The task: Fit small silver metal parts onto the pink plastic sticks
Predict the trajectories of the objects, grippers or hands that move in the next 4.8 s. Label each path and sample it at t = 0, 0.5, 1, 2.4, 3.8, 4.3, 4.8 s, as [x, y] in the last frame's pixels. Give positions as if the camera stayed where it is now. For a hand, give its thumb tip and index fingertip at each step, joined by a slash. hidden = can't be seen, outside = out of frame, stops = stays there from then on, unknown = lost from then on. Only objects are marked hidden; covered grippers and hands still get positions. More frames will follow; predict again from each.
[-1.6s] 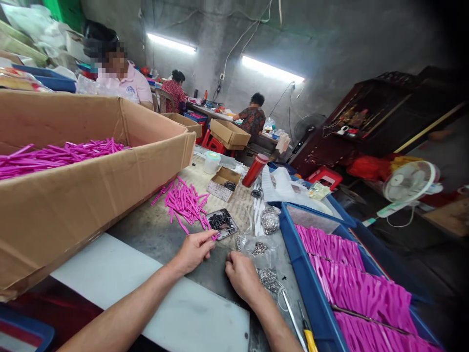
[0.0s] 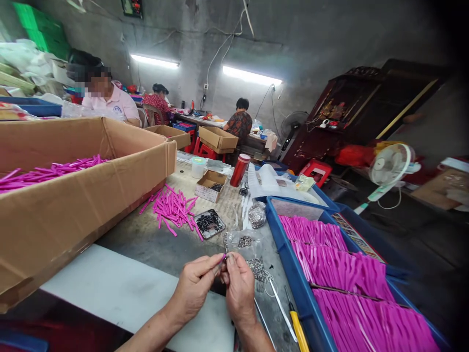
pink plastic stick: [224, 257] [223, 256] [221, 255] [221, 255] [210, 255] stops
left hand: [220, 267]/[230, 258] [220, 267]/[230, 256] [218, 266]/[227, 253] [217, 266]/[226, 254] [206, 266]/[213, 253] stops
right hand: [230, 257]/[224, 265] [228, 255]/[223, 260] [226, 255]/[220, 259] [223, 259]/[218, 261] [227, 270]/[222, 275] [225, 271]/[222, 277] [220, 263]/[220, 268]

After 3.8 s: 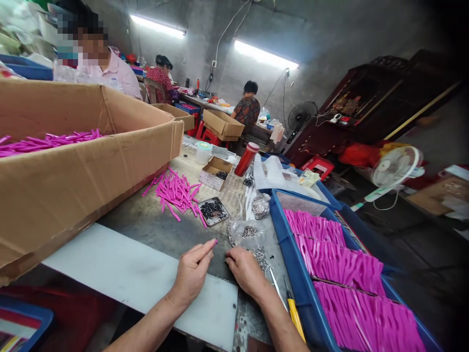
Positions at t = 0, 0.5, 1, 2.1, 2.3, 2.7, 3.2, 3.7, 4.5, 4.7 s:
right hand: [229, 257]/[224, 262] [227, 258]/[223, 262] [224, 251]/[224, 255] [225, 245]/[223, 257] [223, 247]/[220, 251] stops

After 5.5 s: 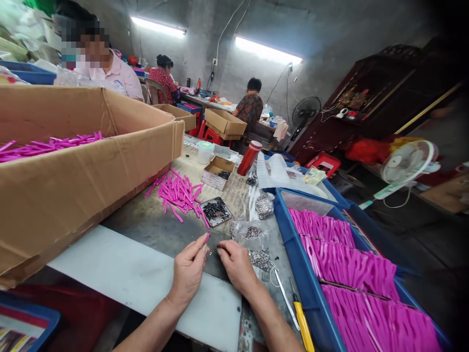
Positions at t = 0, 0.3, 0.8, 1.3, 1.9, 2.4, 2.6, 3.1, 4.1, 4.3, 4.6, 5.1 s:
pink plastic stick: [207, 236] [208, 236] [208, 236] [207, 237] [207, 237] [210, 239] [213, 240] stops
left hand: [208, 247]/[208, 235] [207, 248]/[209, 235] [207, 249]/[209, 235] [207, 248]/[208, 235] [207, 249]/[209, 236] [210, 250]/[212, 236] [211, 251]/[214, 239] [212, 253]/[218, 241] [213, 254]/[219, 242] [214, 253]/[219, 243] [215, 252]/[219, 241] [213, 252]/[216, 239]
right hand: [221, 249]/[215, 249] [214, 253]/[211, 258] [215, 254]/[211, 257] [215, 248]/[211, 250] [214, 249]/[212, 252] [218, 241]/[219, 245] [218, 241]/[220, 244] [218, 241]/[218, 245] [218, 241]/[217, 244] [219, 241]/[218, 245] [218, 241]/[217, 246] [223, 254]/[220, 259]

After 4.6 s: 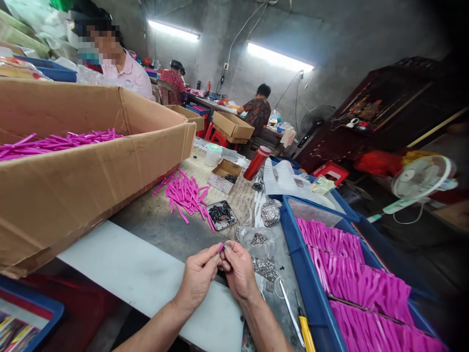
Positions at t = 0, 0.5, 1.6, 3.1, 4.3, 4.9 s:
pink plastic stick: [221, 247] [219, 247] [221, 246] [224, 249] [230, 252] [231, 233]
left hand: [222, 257]/[226, 246] [219, 257]/[223, 244] [220, 256]/[223, 244] [221, 259]/[228, 248] [232, 260]/[236, 250] [234, 239]/[235, 230]
right hand: [225, 246]/[224, 250] [228, 259]/[225, 264] [230, 258]/[225, 261] [228, 250]/[225, 254] [234, 250]/[233, 257] [264, 237]/[259, 242]

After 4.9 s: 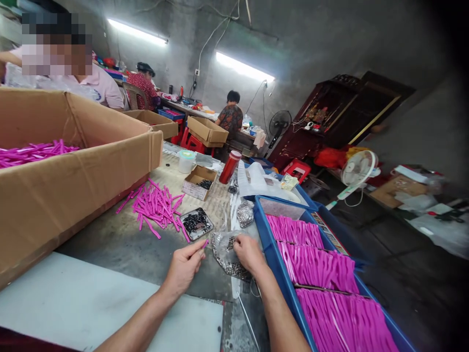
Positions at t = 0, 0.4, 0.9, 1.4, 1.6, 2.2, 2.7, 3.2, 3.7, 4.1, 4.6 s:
right hand: [238, 241]/[234, 247] [232, 241]/[229, 244] [233, 241]/[230, 244] [213, 269]/[208, 273] [210, 277]/[205, 280] [212, 279]/[208, 281] [212, 275]/[208, 279] [212, 275]/[208, 279] [213, 273]/[210, 279] [214, 273]/[210, 278] [210, 259]/[211, 263]

